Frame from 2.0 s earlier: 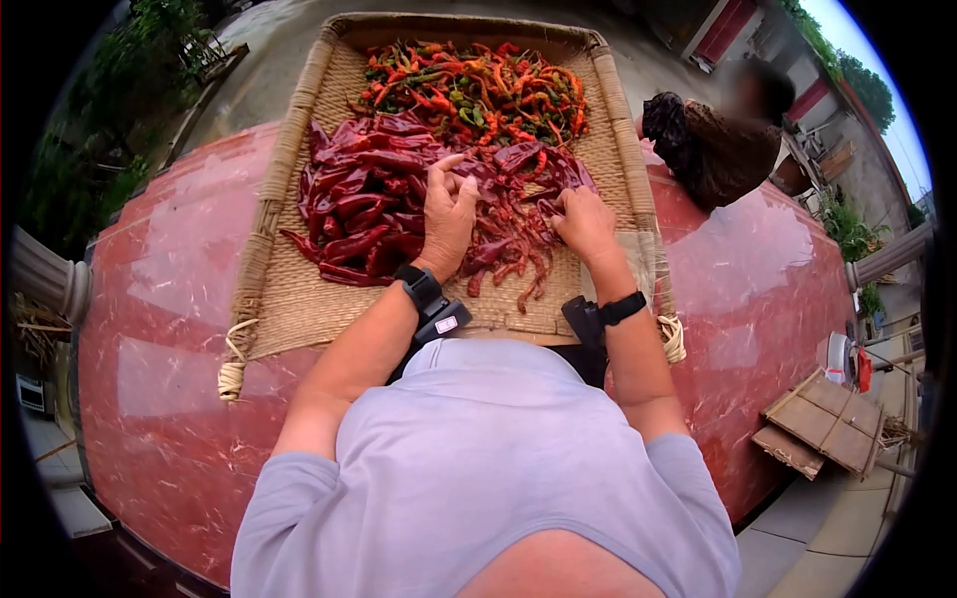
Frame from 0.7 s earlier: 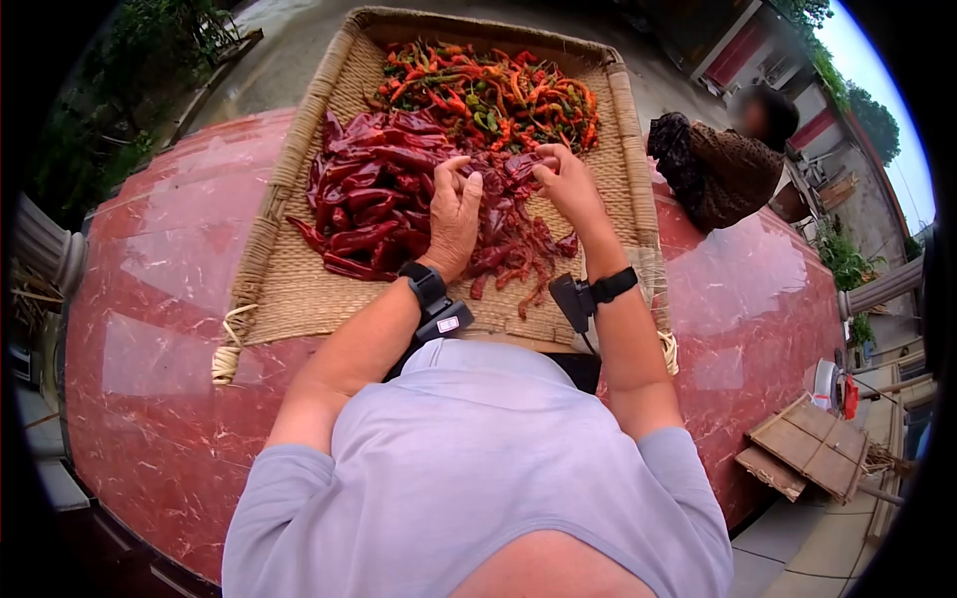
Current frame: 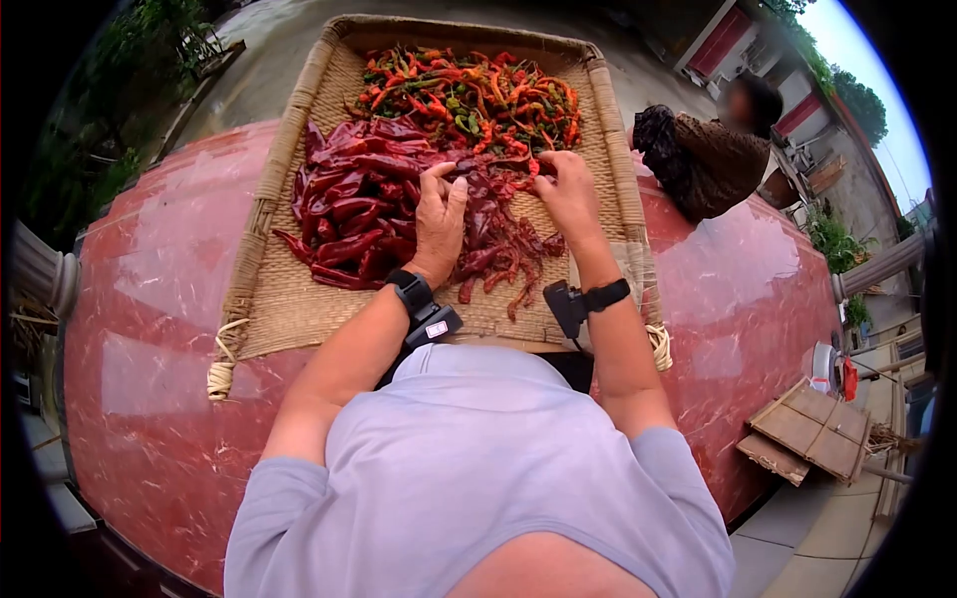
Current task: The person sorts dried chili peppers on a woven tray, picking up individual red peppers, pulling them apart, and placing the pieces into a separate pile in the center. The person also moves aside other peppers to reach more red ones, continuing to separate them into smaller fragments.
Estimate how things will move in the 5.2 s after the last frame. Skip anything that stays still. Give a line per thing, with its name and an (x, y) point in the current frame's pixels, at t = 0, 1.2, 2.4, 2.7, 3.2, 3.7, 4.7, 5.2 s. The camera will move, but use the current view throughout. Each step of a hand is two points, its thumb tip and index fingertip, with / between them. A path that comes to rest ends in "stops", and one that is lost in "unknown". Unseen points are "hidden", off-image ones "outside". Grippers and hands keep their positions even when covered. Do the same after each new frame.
tapered dark red dried pepper: hidden (534, 193) (554, 204) (540, 196) (538, 161) (504, 164) hidden hidden
small dried pepper piece: hidden hidden (551, 246) (551, 246) (551, 246) (551, 246) (560, 242) (542, 225)
left hand: (462, 181)/(453, 167) (479, 184)/(475, 189) (484, 222)/(496, 212) (471, 213)/(484, 207) (473, 213)/(484, 207) stops
right hand: (535, 180)/(543, 155) (541, 183)/(529, 180) (542, 178)/(550, 162) (544, 204)/(554, 188) (545, 174)/(547, 154) (530, 159)/(533, 133) (548, 249)/(553, 238) (580, 232)/(581, 214)

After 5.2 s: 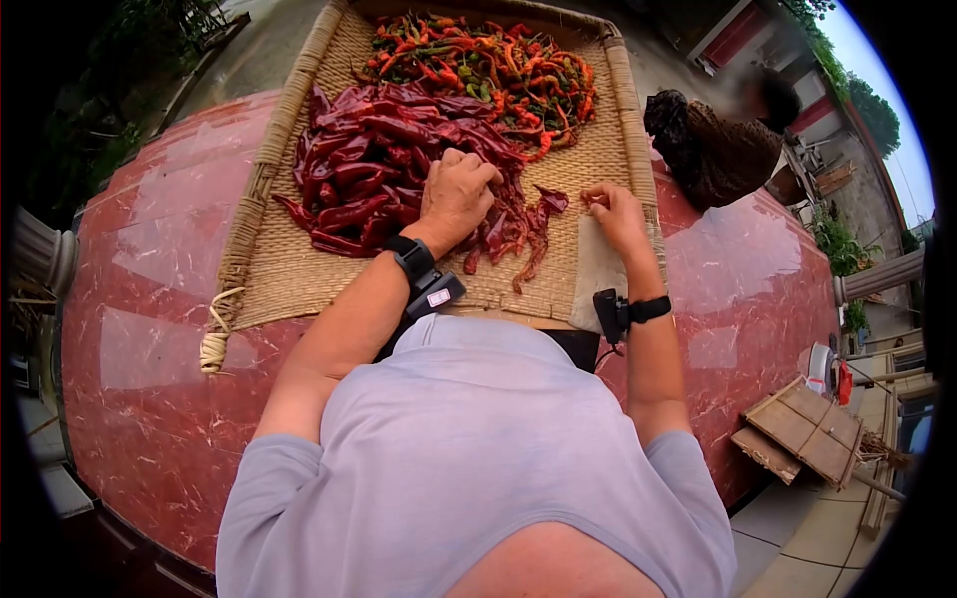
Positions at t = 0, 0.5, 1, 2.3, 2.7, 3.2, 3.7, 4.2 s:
small dried pepper piece: (552, 199) (545, 204) (581, 199) (582, 191) hidden hidden hidden hidden
shriveled dried pepper piece: hidden hidden hidden (542, 228) (580, 204) (587, 201) hidden hidden
left hand: (486, 189)/(496, 183) (484, 188)/(495, 182) (486, 187)/(496, 182) (488, 178)/(484, 144) (481, 174)/(477, 140) (477, 176)/(477, 143) (475, 176)/(474, 154) (493, 177)/(497, 162)
right hand: (590, 208)/(592, 191) (556, 219)/(544, 209) (591, 195)/(594, 186) (554, 229)/(554, 219) (579, 221)/(585, 204) (483, 167)/(493, 136) (527, 156)/(537, 145) (513, 176)/(514, 158)

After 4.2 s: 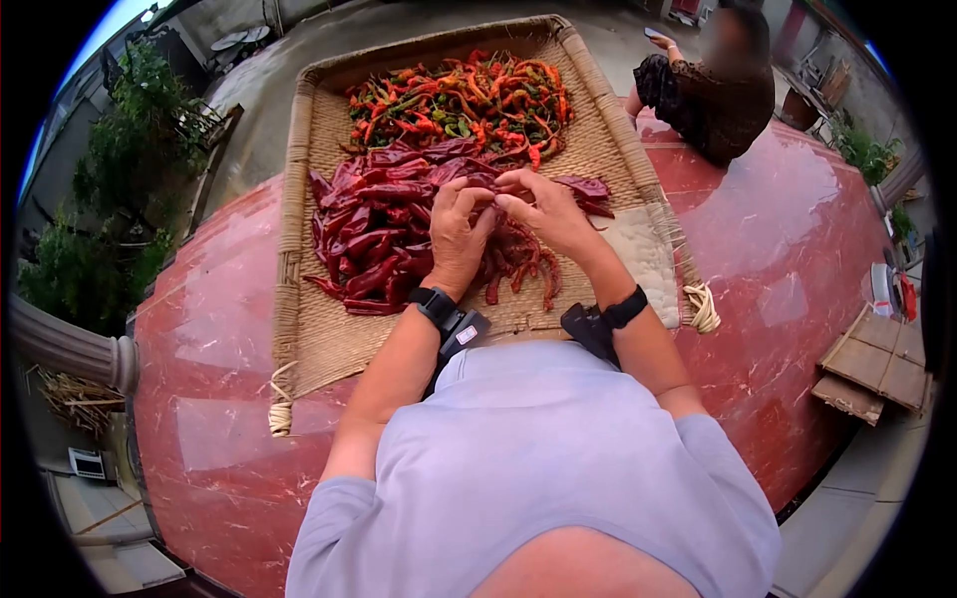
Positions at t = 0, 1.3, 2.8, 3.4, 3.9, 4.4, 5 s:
plump dark red dried pepper: (486, 206) (513, 204) (591, 241) stops
long dark red dried pepper: hidden hidden hidden (507, 186) (548, 177) (573, 185) hidden
left hand: (486, 209)/(484, 194) (489, 208)/(498, 181) (480, 203)/(463, 182) (481, 196)/(488, 182) (479, 198)/(480, 178) (493, 216)/(489, 194) (484, 214)/(490, 208)
right hand: (500, 204)/(498, 185) (508, 202)/(506, 192) (598, 187)/(603, 176) (532, 208)/(534, 176) (565, 187)/(563, 168) (587, 194)/(593, 174) (563, 199)/(563, 181)

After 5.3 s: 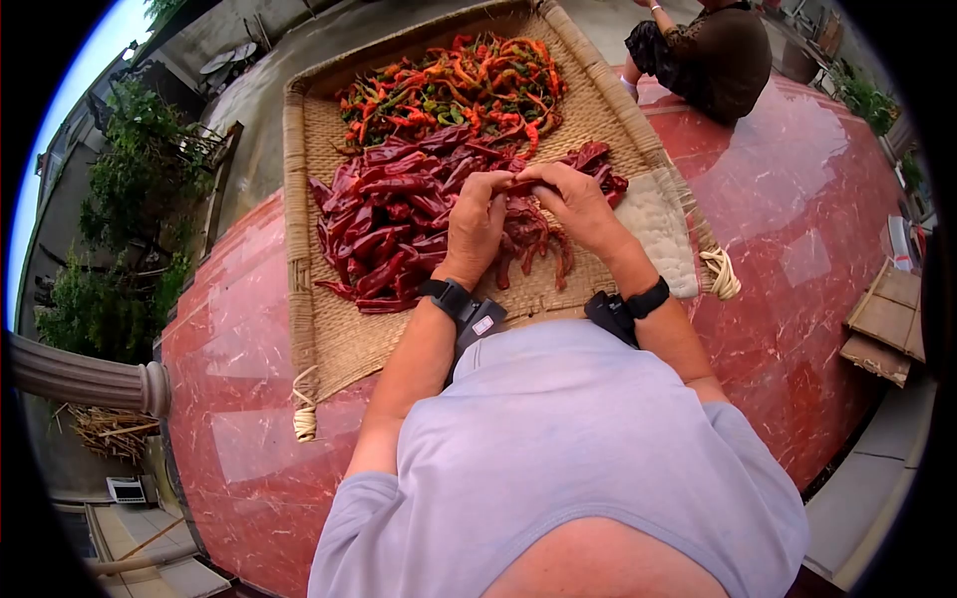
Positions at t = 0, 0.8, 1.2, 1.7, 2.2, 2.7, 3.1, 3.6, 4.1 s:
long dark red dried pepper: hidden hidden (464, 173) (504, 166) (584, 145) hidden hidden hidden hidden
wrinkled red dried pepper: hidden hidden hidden hidden hidden (532, 166) (568, 156) hidden hidden
left hand: (504, 196)/(509, 176) (477, 188)/(469, 181) (455, 184)/(452, 174) (490, 181)/(481, 156) (492, 208)/(494, 194) (491, 206)/(480, 169) (477, 215)/(475, 189) (479, 216)/(479, 200) (481, 197)/(470, 191)
right hand: (536, 192)/(525, 169) (494, 166)/(490, 154) (550, 135)/(545, 129) (534, 175)/(528, 159) (582, 148)/(585, 127) (551, 161)/(547, 148) (570, 156)/(571, 142) (530, 211)/(525, 205) (570, 239)/(567, 233)

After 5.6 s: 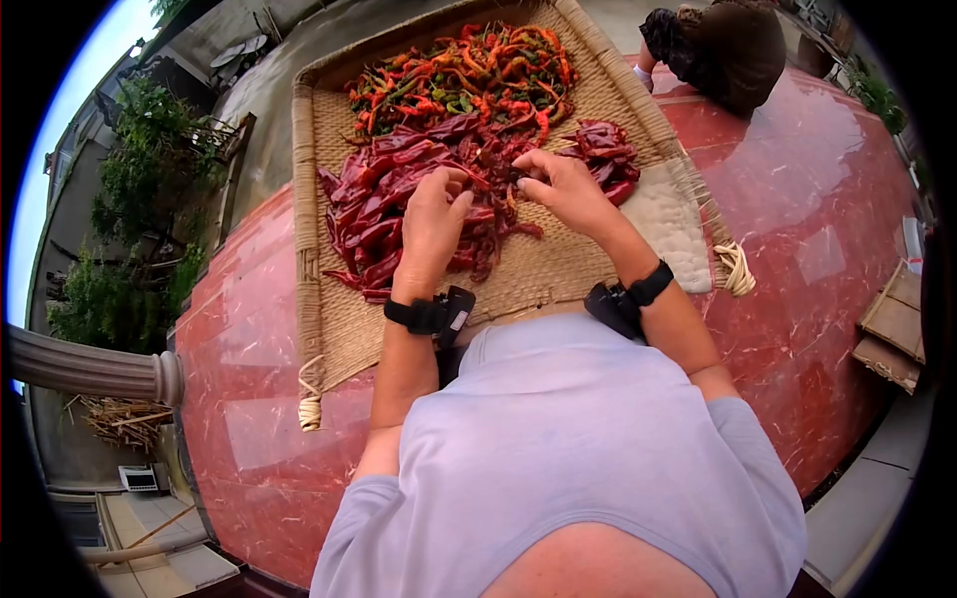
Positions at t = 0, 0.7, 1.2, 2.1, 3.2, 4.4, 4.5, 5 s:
broad red dried pepper: hidden (439, 165) (503, 183) (499, 188) (569, 137) (573, 122) (592, 111) (596, 118)
glossy red dried pepper: hidden hidden hidden hidden (473, 174) (486, 173) (488, 174) (522, 159)
left hand: (472, 194)/(463, 179) (432, 177)/(430, 174) (494, 209)/(493, 182) (497, 211)/(483, 177) (446, 204)/(457, 176) (470, 176)/(476, 151) (463, 184)/(472, 155) (507, 172)/(510, 141)
right hand: (522, 185)/(517, 170) (502, 220)/(494, 212) (514, 190)/(509, 161) (495, 207)/(485, 184) (576, 154)/(574, 129) (602, 123)/(601, 114) (618, 113)/(616, 103) (525, 169)/(521, 148)

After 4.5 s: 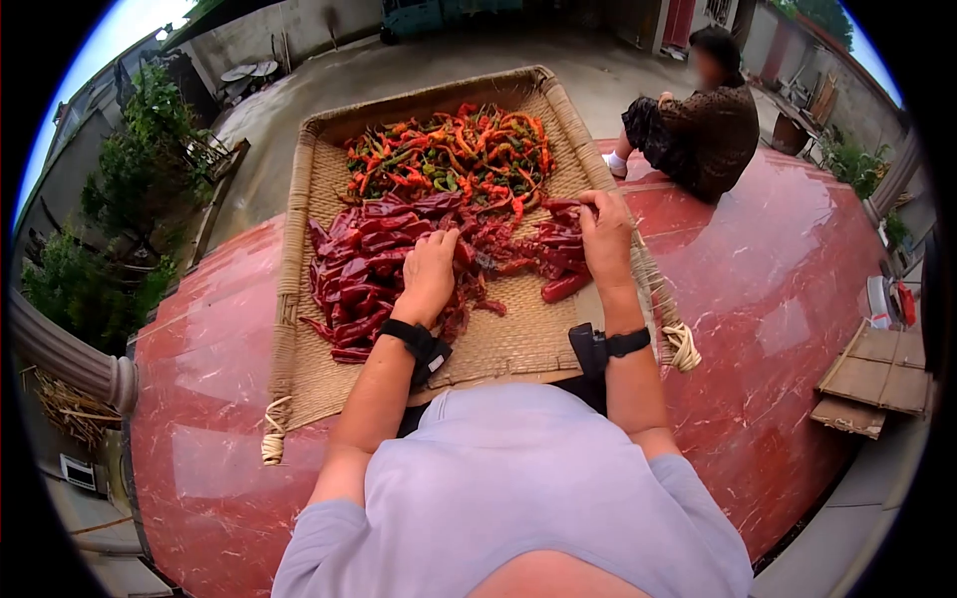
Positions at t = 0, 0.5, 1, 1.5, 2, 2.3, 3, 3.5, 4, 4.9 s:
glossy red dried pepper: (464, 251) (496, 244) (554, 197) hidden hidden hidden hidden hidden hidden hidden
broad dark red dried pepper: hidden hidden hidden (434, 207) (533, 187) (556, 206) hidden hidden hidden hidden
flat dark red dried pepper: hidden hidden hidden hidden hidden (446, 202) (524, 211) (559, 210) (539, 210) hidden
left hand: (440, 258)/(452, 232) (482, 253)/(488, 226) (417, 249)/(418, 222) (423, 222)/(418, 204) (445, 209)/(436, 197) (429, 215)/(435, 189) (511, 227)/(513, 211) (435, 243)/(432, 223) (412, 232)/(406, 205) (518, 254)/(509, 224)
right hand: (586, 206)/(585, 197) (498, 253)/(497, 234) (561, 202)/(563, 182) (515, 231)/(519, 203) (548, 195)/(545, 176) (557, 219)/(567, 200) (528, 237)/(539, 195) (572, 221)/(566, 195) (558, 254)/(555, 233) (515, 237)/(511, 222)

